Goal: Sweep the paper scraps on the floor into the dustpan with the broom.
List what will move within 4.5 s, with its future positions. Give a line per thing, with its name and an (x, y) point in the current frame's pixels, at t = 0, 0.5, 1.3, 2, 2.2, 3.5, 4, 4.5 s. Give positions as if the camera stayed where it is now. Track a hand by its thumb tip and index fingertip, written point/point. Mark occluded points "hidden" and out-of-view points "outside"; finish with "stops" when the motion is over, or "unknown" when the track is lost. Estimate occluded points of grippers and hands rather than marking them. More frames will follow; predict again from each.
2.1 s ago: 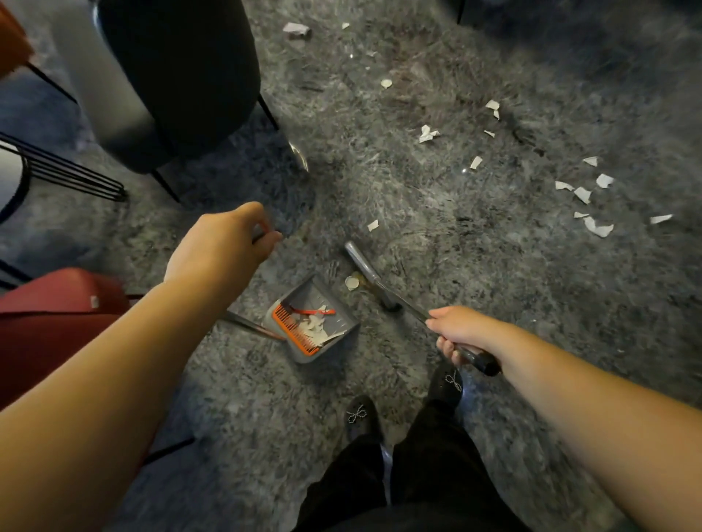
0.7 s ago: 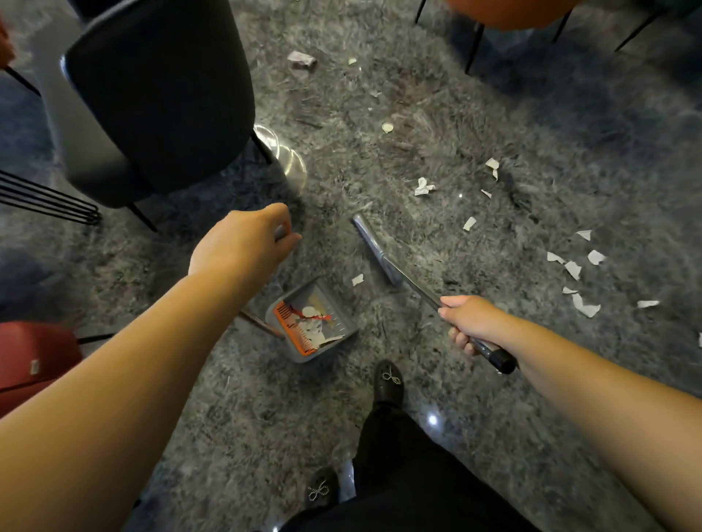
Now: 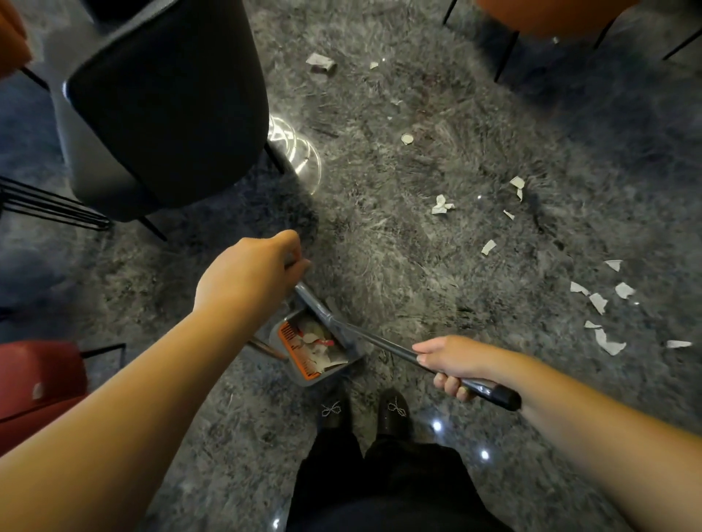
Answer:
broom with black grip: (378, 341) (399, 321) (549, 204) (540, 120) (516, 120) (605, 156) (631, 140) (614, 114)
gray dustpan with orange comb: (316, 347) (304, 347) (476, 156) (482, 47) (469, 37) (550, 48) (591, 43) (596, 37)
left hand: (306, 255)/(288, 260) (296, 246)/(279, 244) (473, 76)/(458, 73) outside outside outside outside outside
right hand: (418, 355)/(410, 344) (426, 347)/(424, 332) (571, 230)/(566, 225) (552, 136)/(553, 142) (526, 133)/(528, 140) (613, 168)/(607, 176) (640, 152)/(636, 160) (624, 129)/(622, 135)

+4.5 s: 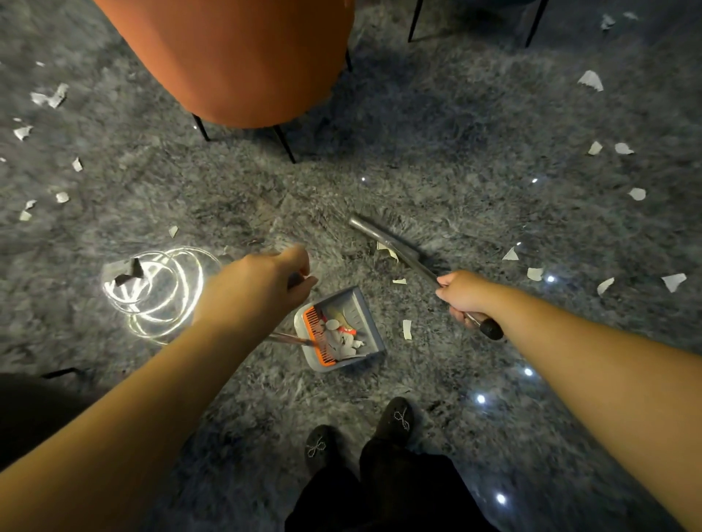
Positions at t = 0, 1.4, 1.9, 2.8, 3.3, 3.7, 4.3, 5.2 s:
broom with black grip: (417, 267) (438, 382) (394, 402) (443, 424) (604, 404) outside (698, 315) (588, 236)
gray dustpan with orange comb: (338, 330) (309, 389) (304, 400) (343, 419) (524, 356) (643, 304) (662, 233) (592, 173)
folded paper scrap: (386, 250) (397, 308) (363, 312) hidden hidden hidden hidden hidden
paper strip: (407, 329) (407, 329) (383, 352) hidden hidden hidden hidden hidden
large bent paper scrap: (560, 331) (560, 331) (560, 331) (560, 331) (560, 331) (560, 331) (532, 314) hidden
left hand: (315, 276)/(299, 271) (323, 308)/(309, 302) (322, 319)/(307, 312) (346, 332)/(333, 315) (549, 288)/(531, 269) (687, 222)/(668, 210) (679, 152)/(665, 143) (666, 89)/(651, 83)
right hand: (438, 290)/(440, 276) (455, 424)/(453, 420) (420, 436)/(417, 426) (453, 480)/(459, 444) (606, 448)/(602, 441) outside outside/(691, 359) (613, 266)/(597, 264)

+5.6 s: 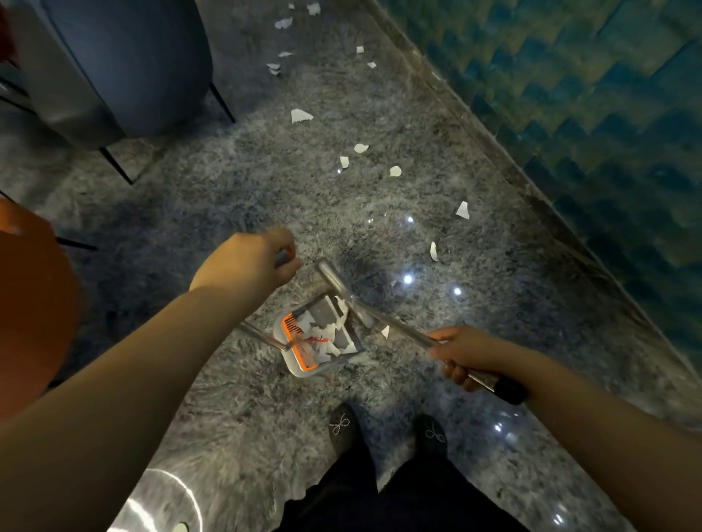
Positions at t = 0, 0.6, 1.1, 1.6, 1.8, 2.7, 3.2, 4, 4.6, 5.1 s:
broom with black grip: (395, 325) (430, 345) (377, 350) (432, 309) (462, 282) (480, 229) (417, 279) (455, 253) (546, 199) (518, 195)
gray dustpan with orange comb: (318, 337) (324, 342) (318, 350) (346, 321) (380, 284) (406, 212) (357, 266) (389, 249) (492, 174) (505, 158)
narrow curved paper scrap: (433, 251) (433, 251) (433, 251) (433, 251) (433, 251) (433, 251) (433, 251) (433, 251) (433, 251) (412, 266)
left hand: (300, 258)/(286, 257) (312, 263)/(299, 265) (296, 271)/(283, 272) (310, 246)/(296, 244) (349, 216)/(336, 212) (372, 139)/(364, 134) (345, 197)/(335, 194) (361, 178)/(350, 177) (487, 107)/(475, 108) (499, 91)/(492, 90)
right hand: (431, 351)/(418, 341) (452, 372)/(448, 376) (409, 372)/(400, 358) (459, 335)/(449, 324) (486, 312)/(478, 302) (503, 248)/(495, 244) (440, 294)/(439, 302) (477, 273)/(468, 274) (567, 214)/(557, 215) (551, 198)/(537, 203)

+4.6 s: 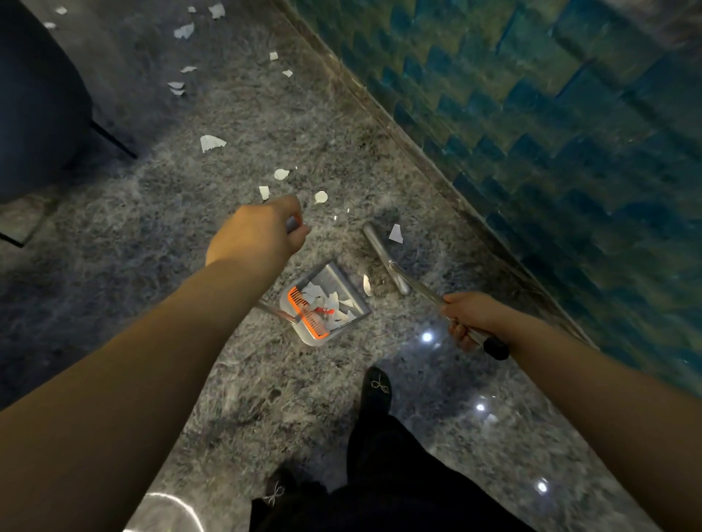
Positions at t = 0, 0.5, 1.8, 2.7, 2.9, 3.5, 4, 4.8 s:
broom with black grip: (421, 290) (395, 281) (455, 177) (435, 174) (437, 156) (373, 107) (313, 110) (273, 73)
gray dustpan with orange comb: (324, 305) (342, 279) (375, 147) (406, 126) (402, 128) (298, 91) (240, 78) (181, 60)
narrow curved paper scrap: (366, 285) (344, 304) (367, 228) hidden hidden hidden hidden hidden
oval paper scrap: (281, 173) (281, 173) (281, 173) (281, 173) (281, 173) (281, 173) (271, 145) (161, 22)
left hand: (306, 224)/(294, 223) (328, 192)/(317, 195) (373, 88)/(361, 88) (392, 71)/(381, 69) (369, 73)/(360, 70) (251, 35)/(239, 37) (203, 11)/(194, 15) outside/(107, 3)
right hand: (443, 310)/(434, 309) (426, 288)/(419, 285) (474, 195)/(472, 195) (470, 179)/(459, 184) (471, 163)/(463, 168) (395, 117)/(392, 122) (332, 114)/(330, 124) (290, 70)/(295, 82)

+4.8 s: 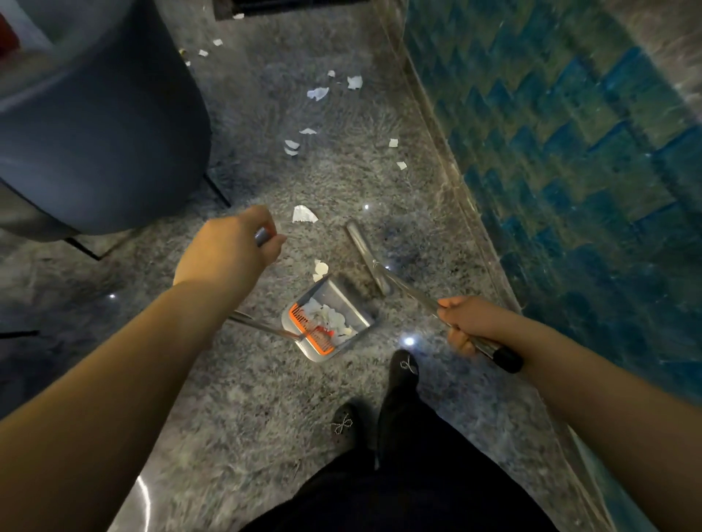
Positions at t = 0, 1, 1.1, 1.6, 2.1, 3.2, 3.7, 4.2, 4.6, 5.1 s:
broom with black grip: (415, 294) (346, 227) (337, 234) (324, 203) (302, 130) (296, 113) (326, 52) (309, 10) (299, 1) (278, 18)
gray dustpan with orange comb: (327, 318) (269, 244) (267, 239) (255, 205) (213, 126) (224, 79) (253, 17) outside outside outside
oval paper scrap: (321, 267) (301, 206) (288, 216) hidden hidden hidden hidden hidden hidden hidden
small oblong paper scrap: (317, 274) (296, 235) (284, 248) hidden hidden hidden hidden hidden hidden hidden
large triangular paper scrap: (304, 214) (304, 214) (304, 214) (304, 214) (304, 214) (234, 75) (263, 12) outside outside outside
left hand: (284, 235)/(271, 239) (219, 174)/(209, 180) (222, 172)/(211, 179) (189, 157)/(176, 165) (172, 78)/(162, 82) (191, 29)/(181, 33) outside outside outside outside
right hand: (439, 311)/(436, 308) (368, 225)/(362, 227) (362, 228)/(355, 229) (350, 197)/(343, 200) (325, 136)/(318, 141) (318, 114)/(317, 121) (344, 54)/(343, 63) (327, 20)/(325, 14) (315, 9)/(314, 1) (297, 19)/(294, 25)

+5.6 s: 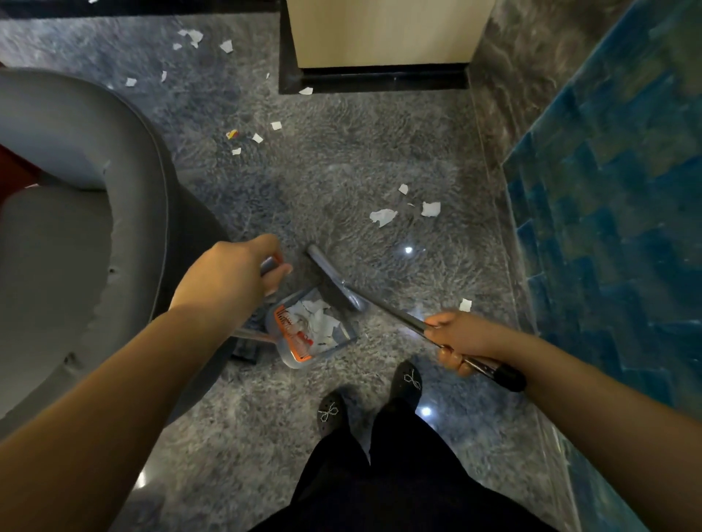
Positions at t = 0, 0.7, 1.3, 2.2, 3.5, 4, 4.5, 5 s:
broom with black grip: (393, 313) (554, 322) (566, 340) (555, 327) (498, 150) (456, 130) (458, 111) (440, 47)
gray dustpan with orange comb: (311, 328) (483, 298) (519, 291) (500, 291) (408, 116) (415, 81) (435, 73) (398, 7)
squarish torn paper scrap: (431, 208) (431, 208) (431, 208) (431, 208) (431, 208) (391, 224) hidden hidden
left hand: (287, 263)/(271, 265) (470, 239)/(460, 234) (535, 227)/(524, 221) (512, 217)/(496, 211) (391, 44)/(379, 46) (398, 26)/(388, 30) (388, 15)/(378, 20) outside
right hand: (425, 332)/(421, 336) (578, 349)/(567, 346) (586, 367)/(573, 364) (583, 356)/(571, 347) (514, 158)/(511, 157) (482, 135)/(476, 139) (483, 105)/(472, 114) (466, 45)/(456, 54)

